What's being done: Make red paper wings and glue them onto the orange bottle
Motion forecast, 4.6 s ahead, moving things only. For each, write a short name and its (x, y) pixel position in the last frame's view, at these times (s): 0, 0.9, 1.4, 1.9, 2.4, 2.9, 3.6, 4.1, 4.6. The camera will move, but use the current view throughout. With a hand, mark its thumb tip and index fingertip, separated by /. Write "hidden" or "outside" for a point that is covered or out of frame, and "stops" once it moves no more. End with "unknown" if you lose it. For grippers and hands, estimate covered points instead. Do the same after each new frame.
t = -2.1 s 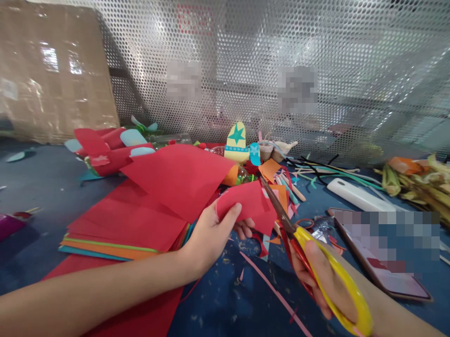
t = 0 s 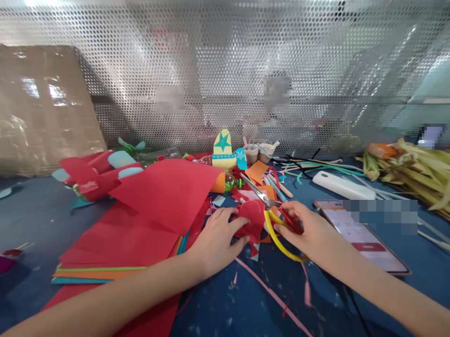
scissors with yellow and red handles: (272, 212) (271, 225) stops
small red paper cutout: (252, 219) (246, 210) stops
orange paper strip: (257, 172) (257, 172) (248, 176) (245, 260) (255, 305) (262, 314) (258, 311) (258, 313) (259, 315)
left hand: (242, 236)/(249, 224) (249, 240)/(254, 221) (236, 217)/(246, 220) (237, 213)/(240, 214) (216, 244)/(234, 243) outside/(241, 321) (219, 313)/(230, 323) (223, 324)/(231, 316) (224, 314)/(234, 313)
right hand: (280, 224)/(279, 214) (259, 200)/(256, 196) (266, 201)/(255, 192) (267, 323)/(275, 330) outside/(293, 331) (306, 319)/(293, 325) (295, 310)/(292, 317) outside/(278, 319) (290, 335)/(284, 325)

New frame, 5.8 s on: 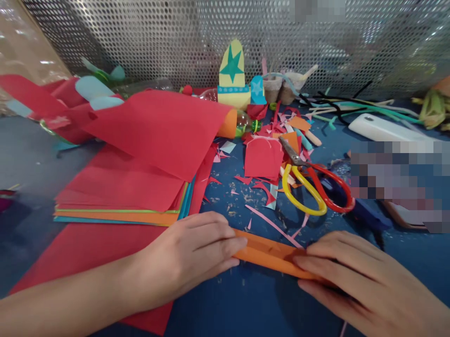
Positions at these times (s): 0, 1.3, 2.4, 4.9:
scissors with yellow and red handles: (301, 167) (301, 167) (301, 167) (301, 194)
orange paper strip: (271, 255) (270, 244) (255, 202) (210, 183)
left hand: (235, 258)/(249, 245) (238, 257)/(249, 260) (217, 202)/(223, 197) (192, 183)/(187, 183)
right hand: (311, 277)/(297, 268) (313, 258)/(299, 256) (310, 200)/(313, 194) (303, 203)/(314, 199)

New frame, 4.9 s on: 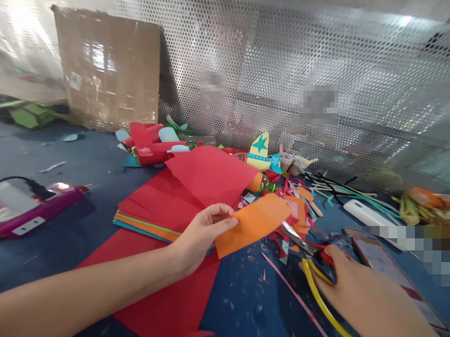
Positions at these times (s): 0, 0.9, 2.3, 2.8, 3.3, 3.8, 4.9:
orange paper strip: (253, 223) (271, 298) (280, 292) (280, 286) (272, 266) (272, 264) (275, 256)
left hand: (244, 219)/(234, 218) (276, 287)/(267, 279) (264, 282)/(243, 298) (287, 314)/(286, 291) (282, 304)/(285, 310) (279, 299)/(287, 311) (283, 270)/(278, 278)
right hand: (315, 263)/(324, 263) (293, 310)/(274, 297) (291, 278)/(290, 287) (292, 277)/(299, 299) (282, 288)/(283, 284) (278, 291)/(290, 307) (267, 287)/(268, 292)

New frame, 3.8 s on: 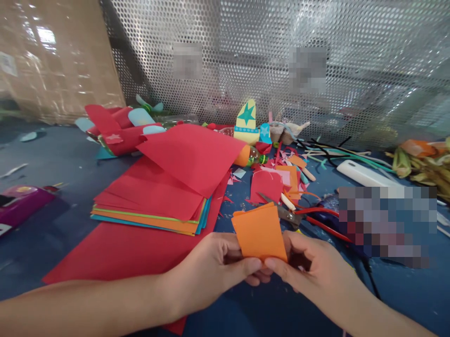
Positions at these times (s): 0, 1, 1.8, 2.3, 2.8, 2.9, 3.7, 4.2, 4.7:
scissors with yellow and red handles: (297, 218) (297, 218) (302, 223) (304, 237) (308, 263) (305, 265) (300, 260) (295, 260) (298, 273)
orange paper strip: (259, 234) (262, 226) (237, 218) (238, 219) (241, 232) (242, 232) (240, 232) (238, 232) (240, 244)
left hand: (266, 265)/(274, 274) (267, 239)/(265, 246) (251, 211)/(248, 210) (252, 211)/(247, 204) (254, 227)/(246, 218) (255, 228)/(246, 220) (254, 226)/(248, 218) (251, 228)/(246, 219) (255, 238)/(236, 233)
right hand: (265, 258)/(279, 269) (255, 256)/(258, 259) (304, 238)/(309, 228) unknown

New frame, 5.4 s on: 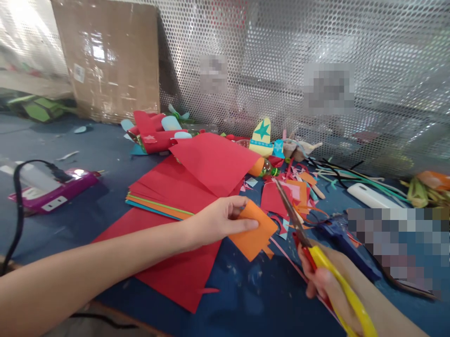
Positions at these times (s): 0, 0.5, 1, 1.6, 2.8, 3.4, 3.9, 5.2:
scissors with yellow and red handles: (307, 246) (317, 237) (333, 231) (318, 244) (304, 243) (332, 245) (334, 241) (316, 241)
orange paper strip: (253, 230) (270, 243) (275, 249) (274, 240) (265, 258) (263, 256) (263, 256) (276, 257)
left hand: (269, 229)/(257, 223) (276, 234)/(259, 227) (278, 259)/(272, 244) (280, 253)/(273, 239) (271, 263)/(268, 256) (268, 258)/(263, 256) (268, 257)/(266, 253) (292, 238)/(283, 242)
right hand: (313, 259)/(309, 269) (282, 259)/(305, 260) (298, 238)/(315, 249) (287, 252)/(304, 253) (289, 246)/(294, 246) (362, 262)/(339, 251) (353, 253)/(335, 242) (289, 252)/(305, 247)

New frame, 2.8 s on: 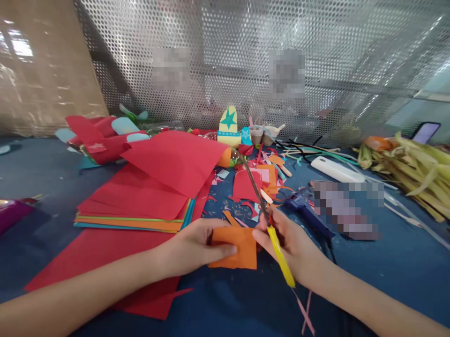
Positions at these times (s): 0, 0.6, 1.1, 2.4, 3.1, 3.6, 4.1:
scissors with yellow and red handles: (269, 225) (299, 219) (299, 215) (278, 220) (292, 201) (283, 211) (284, 205)
orange paper strip: (235, 248) (234, 247) (234, 247) (244, 245) (257, 239) (260, 234) (259, 229)
left hand: (239, 252)/(240, 245) (237, 248)/(235, 246) (237, 247)/(238, 243) (256, 223)/(250, 228) (252, 210)/(259, 220) (249, 213)/(260, 222) (246, 206)/(254, 200)
right hand: (256, 231)/(261, 229) (322, 227)/(304, 222) (315, 221)/(300, 215) (256, 237)/(271, 228) (274, 205)/(274, 218) (260, 233)/(277, 228) (264, 223)/(276, 213)

